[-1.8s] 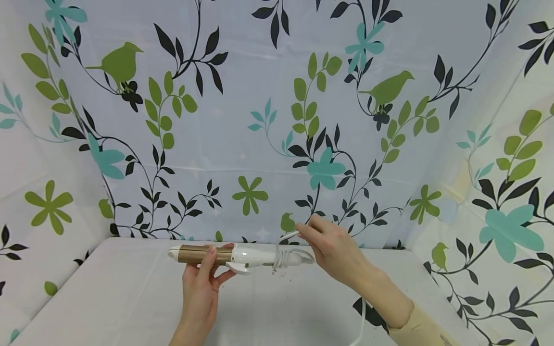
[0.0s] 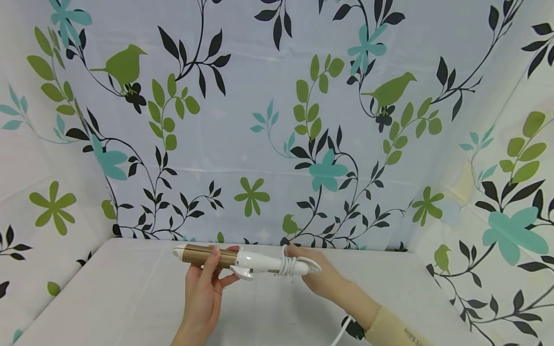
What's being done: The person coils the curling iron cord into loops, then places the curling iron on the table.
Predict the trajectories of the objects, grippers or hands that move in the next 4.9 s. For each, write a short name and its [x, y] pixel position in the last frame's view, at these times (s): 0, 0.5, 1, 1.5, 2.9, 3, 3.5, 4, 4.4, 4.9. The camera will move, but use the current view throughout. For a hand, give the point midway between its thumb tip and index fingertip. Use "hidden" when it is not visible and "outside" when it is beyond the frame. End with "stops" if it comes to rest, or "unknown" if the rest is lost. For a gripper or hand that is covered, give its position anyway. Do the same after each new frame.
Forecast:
right hand: [284, 258] [276, 269] [267, 284] [266, 291] [257, 307] [257, 308] [257, 305] [268, 287] [276, 268] [283, 250]

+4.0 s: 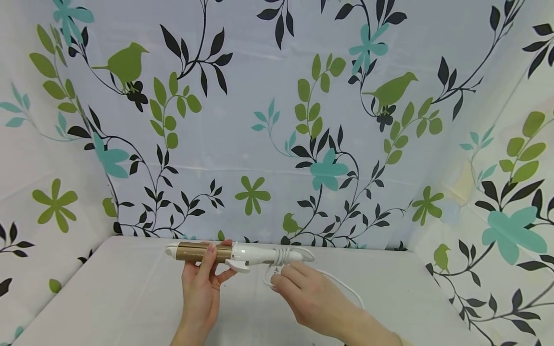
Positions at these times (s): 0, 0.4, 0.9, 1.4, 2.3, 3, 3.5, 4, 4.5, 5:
white and gold curling iron: [240, 253] [242, 255] [242, 255] [245, 258] [249, 263] [245, 261] [246, 262] [244, 258] [238, 255] [237, 254]
white power cord: [281, 258] [283, 257] [282, 260] [285, 263] [288, 269] [287, 268] [286, 271] [283, 265] [278, 260] [275, 259]
right hand: [269, 285] [277, 266] [284, 249] [286, 244] [283, 244] [269, 257] [270, 275] [265, 273] [267, 276] [263, 286]

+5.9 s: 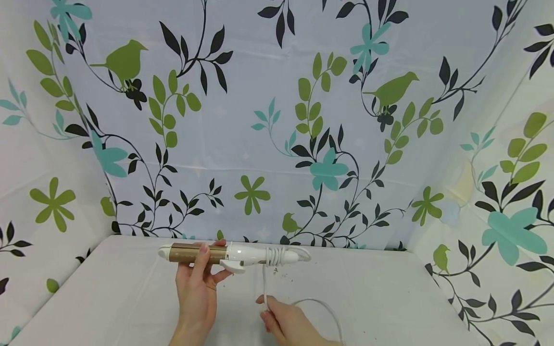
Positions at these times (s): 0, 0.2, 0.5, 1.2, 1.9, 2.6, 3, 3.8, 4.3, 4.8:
white and gold curling iron: [235, 254] [235, 253] [235, 253] [234, 253] [237, 254] [243, 259] stops
white power cord: [273, 259] [273, 258] [273, 258] [273, 257] [277, 258] [281, 265] stops
left hand: [201, 242] [201, 242] [201, 242] [200, 242] [204, 242] [211, 244] stops
right hand: [254, 308] [254, 308] [257, 307] [258, 308] [267, 287] [278, 254] [279, 241] [281, 235] [278, 234] [275, 241]

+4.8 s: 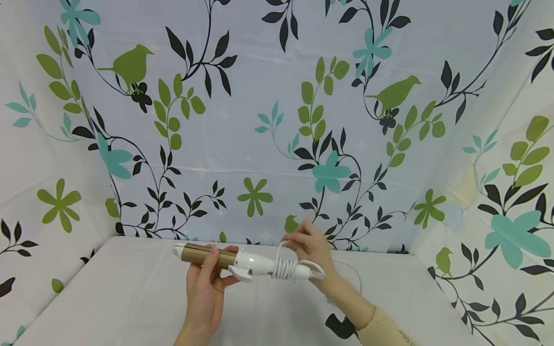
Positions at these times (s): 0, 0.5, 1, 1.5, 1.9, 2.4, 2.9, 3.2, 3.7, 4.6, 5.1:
white and gold curling iron: [244, 262] [242, 261] [241, 261] [244, 262] [243, 256] [240, 244] [239, 248] [235, 254] [237, 258] [251, 249] [252, 251]
white power cord: [285, 267] [282, 266] [282, 266] [284, 266] [282, 261] [275, 249] [275, 251] [272, 254] [275, 259] [292, 245] [292, 248]
left hand: [212, 245] [209, 245] [208, 246] [210, 246] [210, 241] [207, 235] [205, 238] [200, 244] [202, 249] [218, 239] [220, 240]
right hand: [278, 242] [275, 250] [271, 261] [270, 271] [266, 279] [263, 297] [263, 317] [263, 323] [263, 335] [286, 270] [295, 229]

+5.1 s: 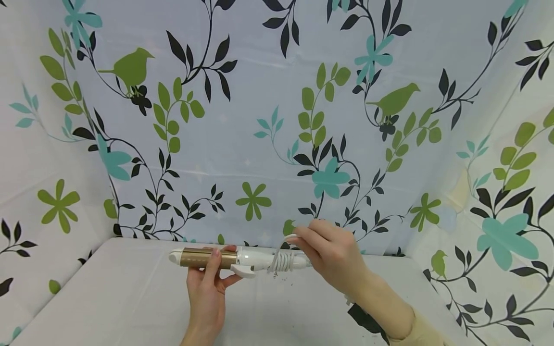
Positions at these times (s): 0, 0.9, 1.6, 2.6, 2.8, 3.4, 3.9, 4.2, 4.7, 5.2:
white and gold curling iron: [244, 259] [240, 269] [240, 268] stops
white power cord: [282, 259] [278, 274] [280, 272] [281, 272] [280, 272] [280, 273] [276, 270] stops
right hand: [286, 239] [286, 235] [272, 267] [263, 295] [261, 300] [259, 327] outside outside [252, 340] [259, 290]

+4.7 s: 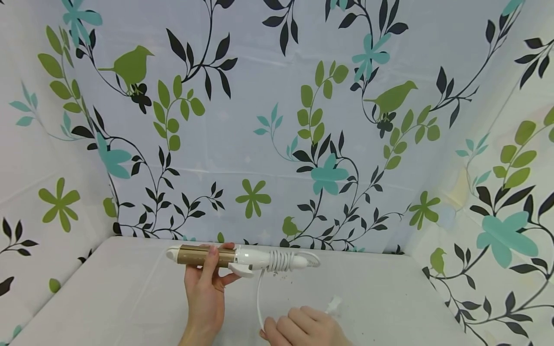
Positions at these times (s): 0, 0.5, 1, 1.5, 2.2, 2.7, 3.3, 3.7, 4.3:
right hand: [260, 328] [267, 281] [277, 245] [285, 226] [284, 228] [274, 248] [267, 275] [257, 280] [253, 293]

